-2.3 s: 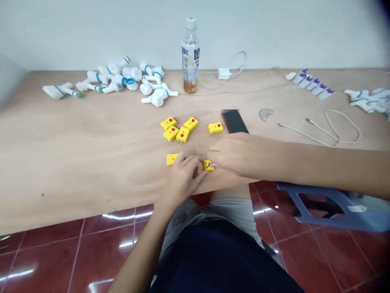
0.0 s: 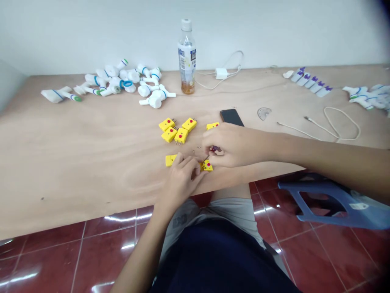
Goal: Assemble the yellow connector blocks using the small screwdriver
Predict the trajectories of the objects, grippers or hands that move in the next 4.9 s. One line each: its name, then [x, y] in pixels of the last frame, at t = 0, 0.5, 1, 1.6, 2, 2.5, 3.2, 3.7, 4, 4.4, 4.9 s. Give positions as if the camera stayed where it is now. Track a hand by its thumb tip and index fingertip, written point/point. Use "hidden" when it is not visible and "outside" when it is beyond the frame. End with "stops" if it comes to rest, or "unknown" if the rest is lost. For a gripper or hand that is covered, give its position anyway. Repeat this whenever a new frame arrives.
small purple-handled screwdriver: [212, 151] [212, 151] [209, 156] [211, 152] [210, 151] [208, 152] [208, 154] stops
right hand: [212, 158]/[219, 159] [208, 150]/[223, 157] [202, 154]/[207, 160] [204, 155]/[207, 159] [202, 154]/[204, 157] [202, 155]/[202, 159] [204, 158]/[198, 161] stops

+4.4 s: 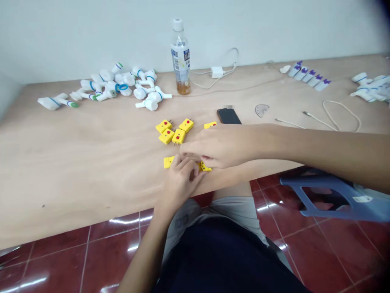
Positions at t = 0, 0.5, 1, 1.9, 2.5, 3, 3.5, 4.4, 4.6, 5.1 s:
small purple-handled screwdriver: [205, 157] [205, 156] [209, 148] [232, 141] [224, 158] [230, 146] [220, 152] [207, 161] [211, 157] [209, 156]
left hand: [204, 169]/[194, 178] [203, 169]/[194, 178] [204, 171]/[197, 176] [198, 172]/[198, 168] [201, 173]/[202, 166] [201, 173]/[203, 164] [201, 173]/[205, 163] [202, 174]/[204, 166] stops
right hand: [202, 158]/[196, 164] [202, 159]/[196, 164] [204, 156]/[207, 154] [237, 132]/[230, 150] [214, 166]/[209, 161] [224, 150]/[217, 153] [215, 151]/[214, 157] [204, 164]/[209, 170] [202, 162]/[213, 168] [204, 162]/[220, 165]

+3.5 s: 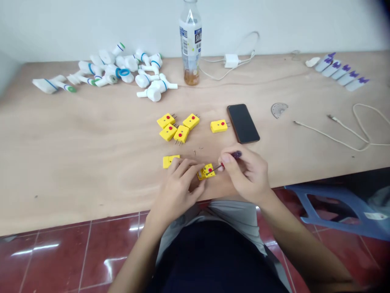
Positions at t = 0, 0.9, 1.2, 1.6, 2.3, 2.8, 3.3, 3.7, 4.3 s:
small purple-handled screwdriver: [229, 160] [212, 169] [217, 165] [214, 163] [216, 165] [245, 155] [222, 171] stops
left hand: [203, 178]/[209, 167] [204, 178]/[207, 170] [204, 178]/[207, 170] [204, 178]/[207, 170] [204, 179]/[207, 172] [203, 178]/[208, 174] [205, 174]/[210, 176] [208, 170]/[209, 171] [197, 157]/[199, 159]
right hand: [223, 158]/[221, 165] [208, 172]/[213, 179] [206, 169]/[217, 176] [208, 169]/[226, 176] [210, 170]/[224, 177] [229, 164]/[235, 163] [214, 176]/[211, 169] stops

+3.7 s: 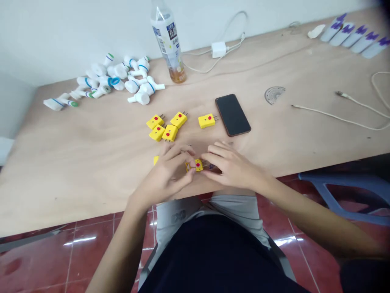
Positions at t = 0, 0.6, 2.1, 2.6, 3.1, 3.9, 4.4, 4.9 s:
small purple-handled screwdriver: [211, 168] [211, 167] [190, 149] [190, 153] [190, 157] hidden hidden hidden
left hand: [192, 167]/[193, 168] [182, 155]/[186, 157] [198, 171]/[197, 162] stops
right hand: [202, 172]/[200, 163] [202, 173]/[200, 164] [180, 155]/[193, 164] [184, 161]/[190, 167] [184, 159]/[184, 164] [185, 157]/[181, 163] [183, 157]/[178, 162] [186, 159]/[182, 164]

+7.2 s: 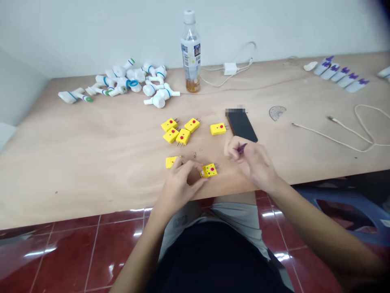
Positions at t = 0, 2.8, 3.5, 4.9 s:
small purple-handled screwdriver: [241, 149] hidden [206, 159] [203, 160]
left hand: [203, 177]/[200, 171] [203, 177]/[192, 186] stops

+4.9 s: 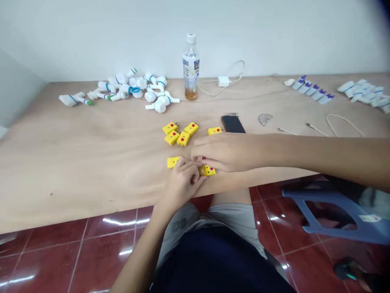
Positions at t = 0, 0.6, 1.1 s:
small purple-handled screwdriver: [204, 158] [209, 153] [212, 164]
right hand: [202, 162]/[207, 168] [206, 157]/[217, 163] [209, 167]/[222, 175]

